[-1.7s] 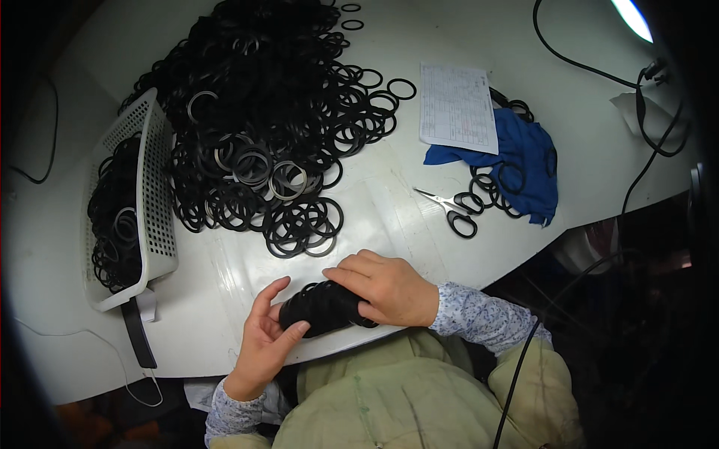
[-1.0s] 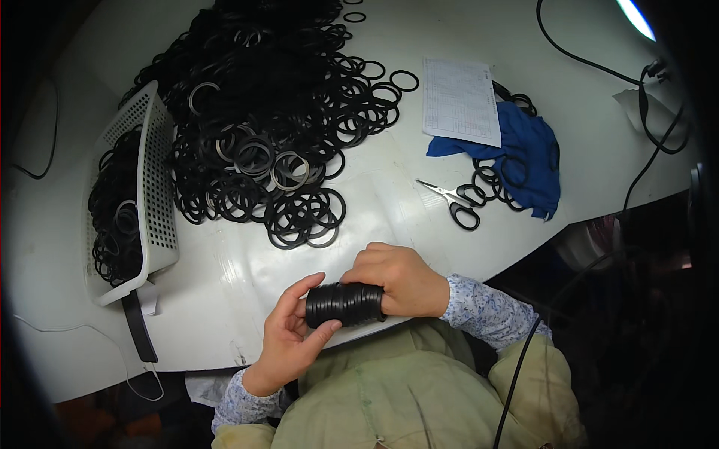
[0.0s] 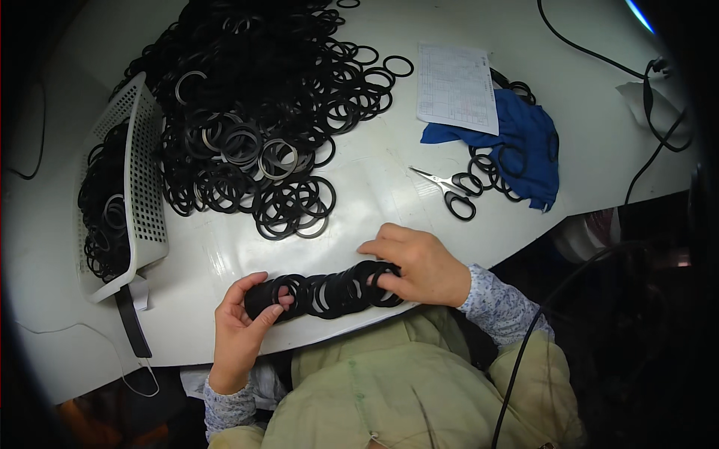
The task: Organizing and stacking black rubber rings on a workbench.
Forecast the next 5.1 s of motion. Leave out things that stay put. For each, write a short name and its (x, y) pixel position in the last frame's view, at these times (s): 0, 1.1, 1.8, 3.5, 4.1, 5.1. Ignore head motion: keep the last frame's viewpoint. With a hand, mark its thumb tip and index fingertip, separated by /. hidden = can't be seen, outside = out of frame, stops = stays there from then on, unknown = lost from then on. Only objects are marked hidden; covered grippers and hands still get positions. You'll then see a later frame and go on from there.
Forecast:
bunch of black rubber rings: (324, 293) (335, 278) (343, 275) (306, 289) (316, 282) (320, 292)
left hand: (279, 305)/(268, 276) (282, 319)/(285, 301) (278, 306)/(275, 277) (293, 314)/(258, 267) (277, 306)/(250, 273) (277, 310)/(270, 273)
right hand: (380, 279)/(367, 262) (418, 248)/(395, 226) (414, 242)/(395, 229) (326, 286)/(316, 264) (359, 267)/(340, 237) (374, 269)/(359, 261)

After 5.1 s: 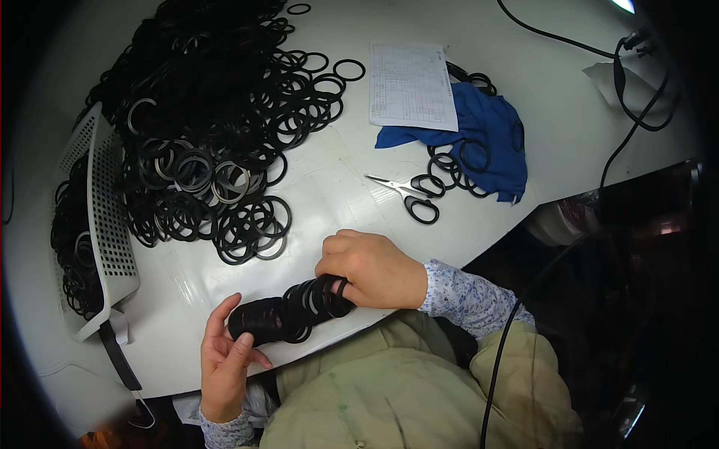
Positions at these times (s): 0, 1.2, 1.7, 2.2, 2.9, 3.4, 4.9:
bunch of black rubber rings: (289, 312) (311, 301) (317, 297) (325, 297) (288, 297) (293, 314) (296, 296)
left hand: (248, 334)/(238, 296) (274, 353)/(268, 330) (260, 331)/(258, 299) (274, 327)/(277, 294) (232, 322)/(212, 289) (283, 337)/(259, 288) (270, 342)/(269, 322)
right hand: (341, 283)/(325, 276) (357, 260)/(335, 240) (395, 265)/(357, 235) (375, 259)/(349, 241) (357, 274)/(333, 243) (314, 298)/(295, 288) (343, 264)/(323, 237)

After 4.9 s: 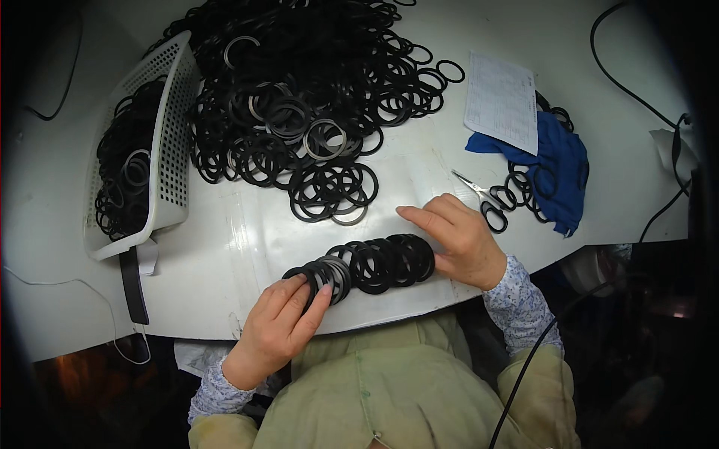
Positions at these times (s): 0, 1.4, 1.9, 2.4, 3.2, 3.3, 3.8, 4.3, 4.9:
bunch of black rubber rings: (359, 267) (383, 264) (382, 262) (352, 264) (339, 272) (340, 273) stops
black-handled scissors: (486, 199) (486, 199) (486, 199) (488, 198) (403, 262) (405, 264) (404, 262) (394, 267) (404, 267)
left hand: (315, 308)/(325, 287) (312, 279)/(330, 248) (322, 271)/(333, 247) (316, 255)/(320, 237) (315, 261)/(328, 241) (317, 264)/(332, 244) (316, 263)/(331, 245) (323, 268)/(337, 256) (321, 266)/(333, 253)
right hand: (412, 248)/(404, 217) (442, 239)/(420, 225) (430, 267)/(433, 235) (498, 218)/(504, 207) (417, 284)/(422, 262) (418, 286)/(422, 263) (422, 286)/(424, 256) (416, 288)/(416, 262) (422, 288)/(426, 264)

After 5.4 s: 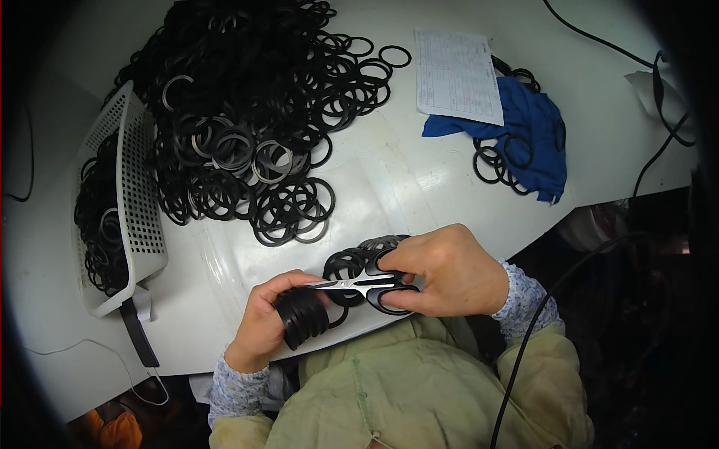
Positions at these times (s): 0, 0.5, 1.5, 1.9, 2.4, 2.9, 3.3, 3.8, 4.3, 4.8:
bunch of black rubber rings: (324, 299) (351, 276) (321, 281) (323, 293) (336, 287) (326, 289) (323, 298) (341, 276) (343, 274) (325, 280)
black-handled scissors: (364, 285) (418, 169) stops
left hand: (304, 298)/(316, 279) (312, 298)/(320, 274) (247, 304)/(242, 272) (314, 315)/(296, 266) (326, 313)/(303, 260) (232, 293)/(252, 276) (302, 315)/(281, 272) (293, 326)/(289, 298) (287, 302)/(287, 270) (270, 292)/(252, 264)
right hand: (396, 294)/(389, 266) (426, 214)/(429, 184) (395, 266)/(369, 227) (355, 275)/(330, 257) (371, 272)/(349, 260) (394, 261)/(380, 253) (360, 279)/(338, 264) (418, 253)/(396, 225) (411, 250)/(385, 225) (392, 293)/(353, 270)

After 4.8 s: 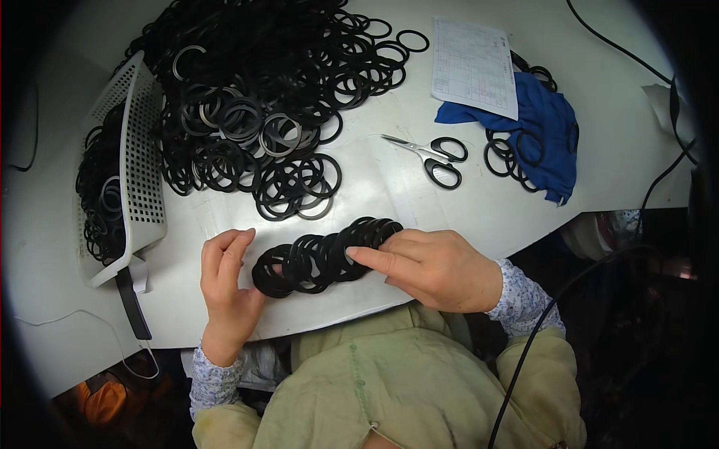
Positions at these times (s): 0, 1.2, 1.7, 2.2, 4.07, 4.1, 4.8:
bunch of black rubber rings: (326, 259) (190, 240) (117, 190) hidden hidden hidden hidden
bunch of black rubber rings: hidden hidden hidden (292, 184) (301, 235) (297, 242) (293, 248)
left hand: (268, 268)/(253, 237) (191, 233)/(175, 203) (91, 171)/(88, 155) (276, 244)/(263, 212) (301, 246)/(278, 211) (308, 243)/(279, 201) (306, 244)/(297, 214)
right hand: (394, 279)/(356, 251) (359, 294)/(348, 236) (360, 282)/(346, 241) (349, 208)/(339, 165) (324, 210)/(306, 172) (315, 230)/(294, 194) (316, 216)/(318, 201)

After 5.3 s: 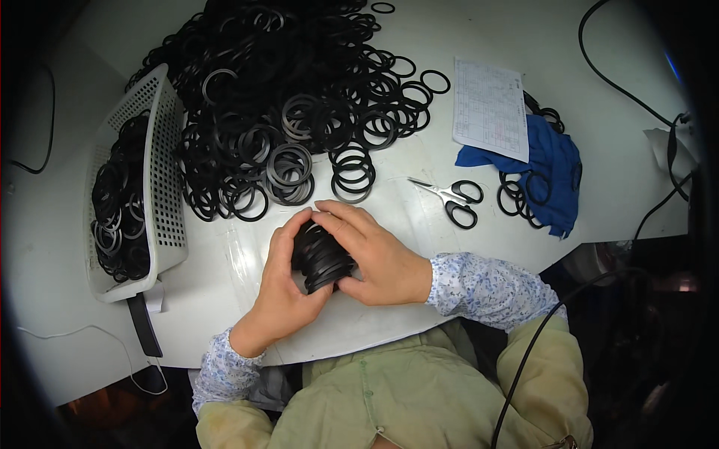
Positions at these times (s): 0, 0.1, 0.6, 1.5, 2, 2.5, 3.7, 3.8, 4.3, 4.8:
bunch of black rubber rings: (321, 256) (329, 263) (340, 268) (339, 268) (338, 264) (322, 275) (335, 274) (334, 280) (354, 294) (366, 292)
left hand: (329, 279)/(303, 207) (327, 291)/(307, 211) (325, 283)/(314, 225) (332, 286)/(321, 230) (329, 285)/(318, 229) (264, 287)/(264, 257) (311, 270)/(290, 260) (324, 293)/(304, 269) (330, 338)/(301, 287) (345, 337)/(322, 272)
right hand: (337, 280)/(314, 218) (346, 269)/(320, 214) (360, 258)/(333, 238) (357, 258)/(340, 236) (359, 254)/(342, 237) (370, 260)/(343, 232) (362, 282)/(356, 234) (361, 296)/(355, 250) (414, 309)/(413, 247) (415, 300)/(418, 258)

